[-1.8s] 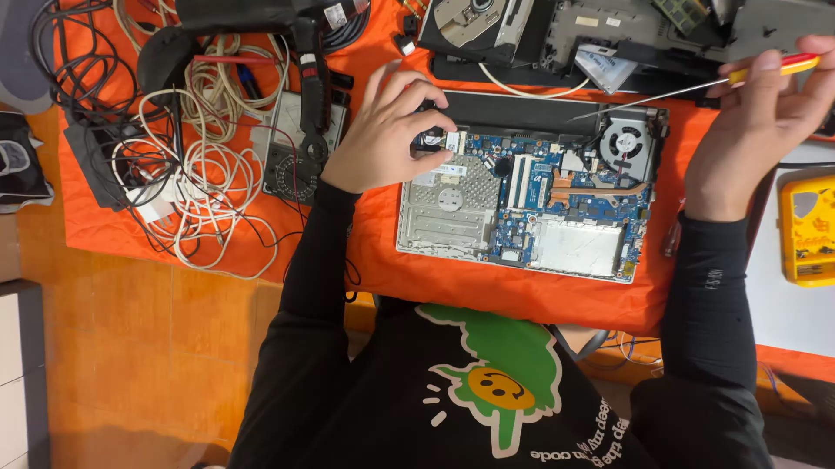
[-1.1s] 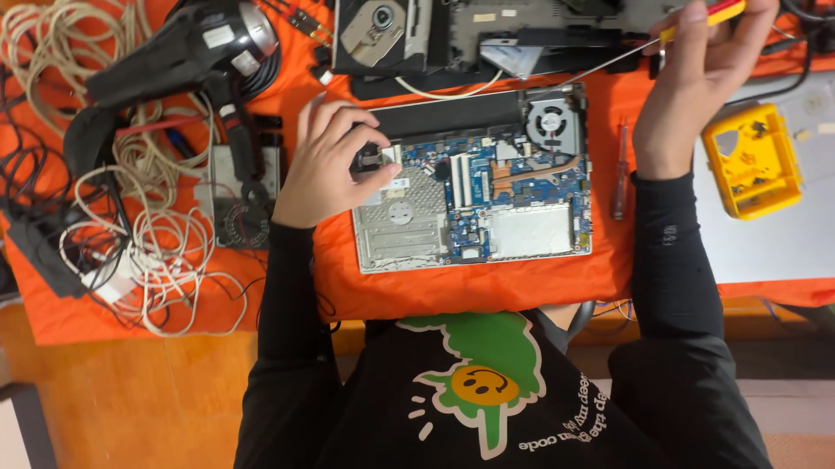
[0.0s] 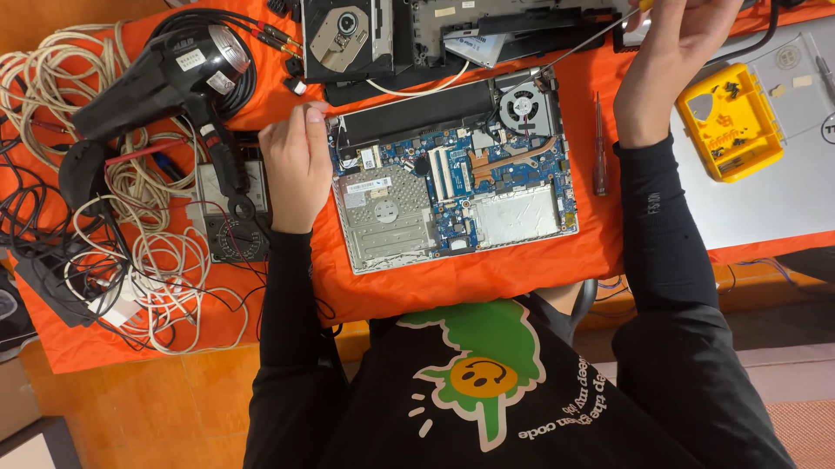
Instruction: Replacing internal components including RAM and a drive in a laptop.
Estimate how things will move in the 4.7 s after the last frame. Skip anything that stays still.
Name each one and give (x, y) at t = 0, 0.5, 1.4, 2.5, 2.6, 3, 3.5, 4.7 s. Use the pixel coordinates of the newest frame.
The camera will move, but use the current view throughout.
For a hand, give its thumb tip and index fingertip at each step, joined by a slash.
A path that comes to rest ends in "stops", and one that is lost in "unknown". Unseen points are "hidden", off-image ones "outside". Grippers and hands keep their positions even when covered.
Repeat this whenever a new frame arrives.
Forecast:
yellow and red handled screwdriver: (604, 31) (594, 37) (587, 188) (587, 188) (587, 188) (587, 188) (623, 150) hidden
clear red tester screwdriver: (600, 149) (600, 149) (607, 154) (635, 156) (634, 154) (632, 135) stops
green RAM stick: outside outside outside outside outside outside outside (492, 44)
left hand: (314, 113)/(325, 112) (327, 122)/(327, 117) (329, 116)/(331, 113) (333, 112)/(334, 115) (335, 112)/(335, 111) (335, 111)/(335, 110) (332, 109)/(332, 110) (331, 118)/(328, 113)
right hand: outside outside (626, 189)/(629, 176) (623, 150)/(634, 138) (616, 159)/(630, 141) (605, 176)/(621, 160) (623, 142)/(629, 138) (517, 49)/(526, 36)

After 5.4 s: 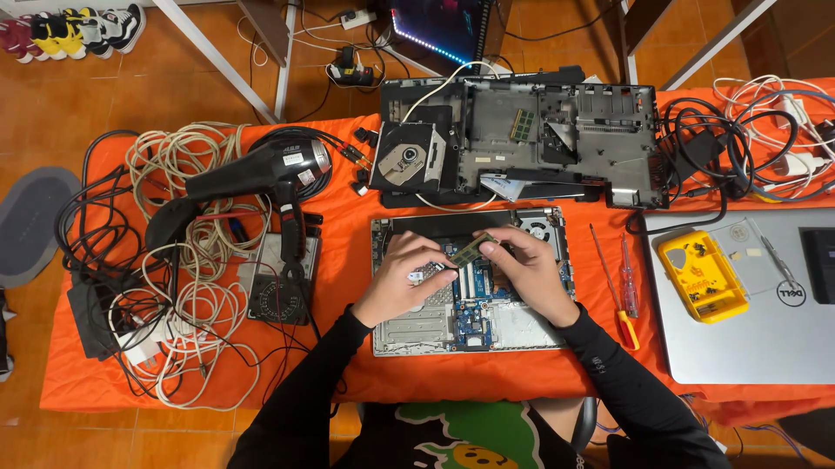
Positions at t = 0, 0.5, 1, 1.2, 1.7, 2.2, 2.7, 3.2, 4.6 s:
green RAM stick: (470, 250) (466, 249) (478, 240) (483, 236) (461, 260) (463, 258) (471, 264) (479, 279) (479, 283)
left hand: (454, 279)/(447, 268) (449, 270)/(442, 261) (458, 260)/(450, 254) (460, 253)/(455, 248) (454, 260)/(456, 235) (457, 279)/(449, 223) (462, 281)/(431, 209) (462, 319)/(455, 255) (466, 318)/(457, 262)
right hand: (487, 250)/(479, 235) (483, 258)/(475, 235) (494, 251)/(486, 256) (503, 242)/(489, 252) (484, 281)/(472, 248) (469, 298)/(474, 237) (477, 298)/(479, 242) (495, 307)/(487, 259) (484, 311)/(479, 264)

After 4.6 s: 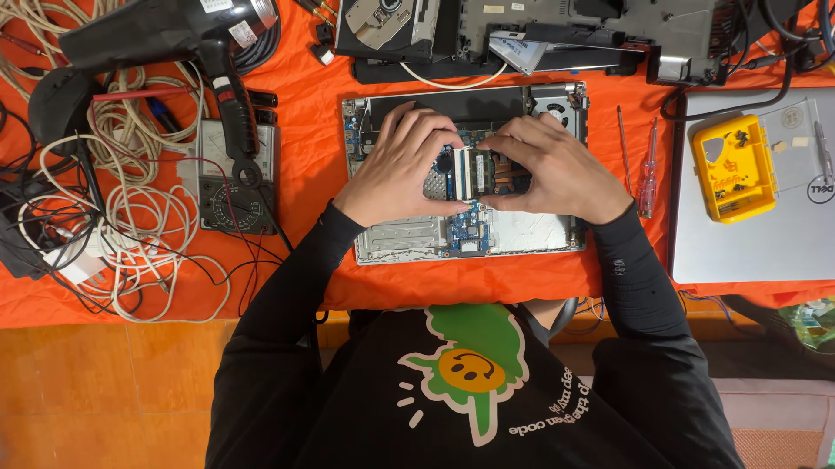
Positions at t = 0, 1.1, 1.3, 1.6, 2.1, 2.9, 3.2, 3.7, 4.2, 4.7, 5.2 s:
green RAM stick: (483, 172) (486, 169) (482, 168) (480, 170) (477, 189) (477, 189) (477, 189) (477, 189) (477, 189) (477, 189) hidden
green RAM stick: outside outside outside outside outside outside (512, 32) (460, 146) (460, 149) (479, 181) (468, 194)
left hand: (464, 213)/(455, 145) (476, 201)/(463, 138) (475, 200)/(462, 139) (475, 202)/(463, 137) (481, 207)/(459, 135) (463, 169)/(445, 122) (442, 141)/(431, 86) (435, 153)/(436, 141) (435, 163)/(445, 151) (455, 224)/(448, 148) (451, 226)/(442, 161)
right hand: (487, 206)/(484, 147) (487, 172)/(507, 145) (485, 175)/(505, 145) (485, 175)/(504, 144) (501, 151)/(505, 121) outside (497, 76)/outside (473, 183)/(493, 102) (455, 188)/(484, 108) (491, 208)/(496, 143) (476, 222)/(478, 161)

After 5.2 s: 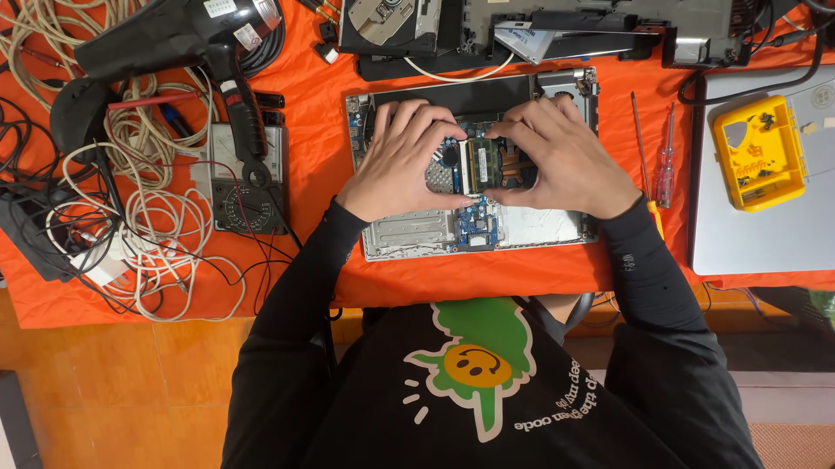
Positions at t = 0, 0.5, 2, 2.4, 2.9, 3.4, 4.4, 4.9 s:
right hand: (491, 199)/(493, 135) (487, 201)/(489, 138) (487, 204)/(485, 143) (490, 178)/(496, 137) (488, 174)/(496, 133) (484, 167)/(490, 128) stops

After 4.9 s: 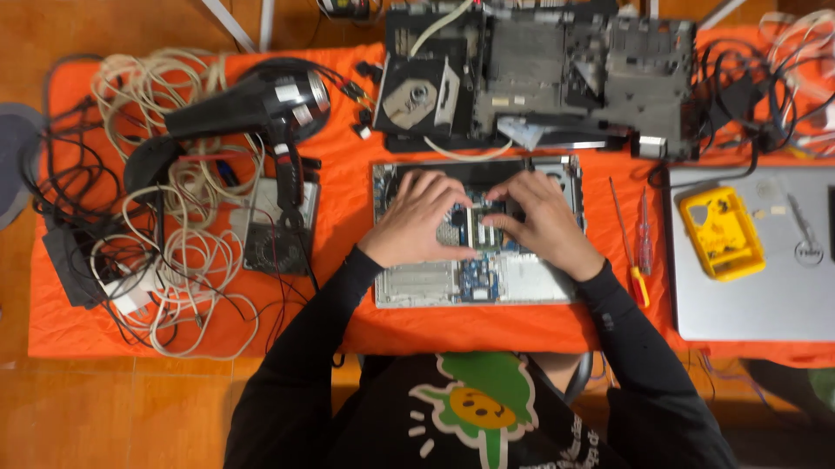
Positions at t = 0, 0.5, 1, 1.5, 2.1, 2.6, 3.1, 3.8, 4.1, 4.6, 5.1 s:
left hand: (473, 260)/(464, 207) (473, 260)/(465, 207) (473, 261)/(466, 208) (475, 262)/(467, 209) (476, 263)/(467, 210) (442, 239)/(432, 179) (412, 226)/(408, 197) (396, 186)/(387, 171) (399, 180)/(390, 164) (438, 202)/(448, 187) (446, 207)/(456, 189)
right hand: (485, 228)/(492, 199) (494, 242)/(495, 203) (495, 261)/(490, 209) (496, 262)/(489, 210) (491, 263)/(489, 210) (491, 261)/(489, 210) (560, 167)/(553, 162) (556, 172)/(555, 163) (544, 180)/(551, 163) (522, 194)/(503, 184) (498, 204)/(486, 188)

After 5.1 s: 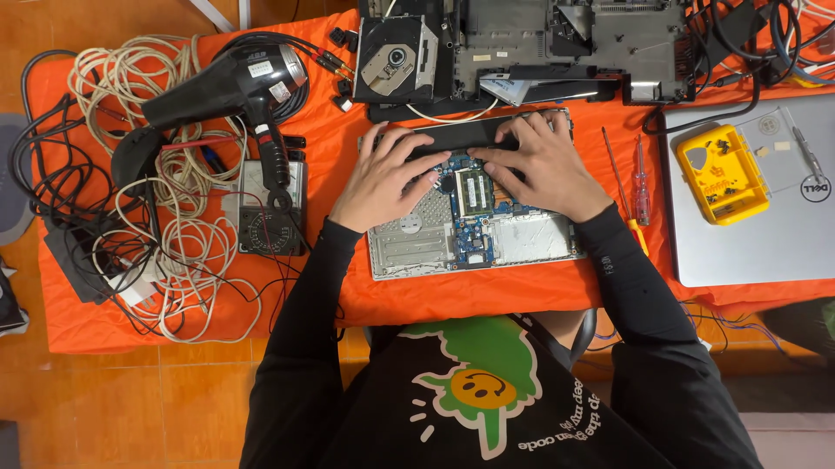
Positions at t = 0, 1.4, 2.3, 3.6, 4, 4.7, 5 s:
black laptop bottom case: (571, 39) (571, 39) (571, 39) (571, 39) outside outside outside
left hand: (434, 178)/(443, 158) (435, 181)/(439, 149) (424, 158)/(430, 139) (411, 152)/(418, 147) (410, 148)/(413, 106) (394, 133)/(368, 80) (455, 205)/(411, 88)
right hand: (487, 169)/(474, 154) (492, 159)/(482, 138) (527, 114)/(517, 98) (541, 108)/(536, 85) (580, 73)/(576, 34) outside (733, 69)/(673, 28)

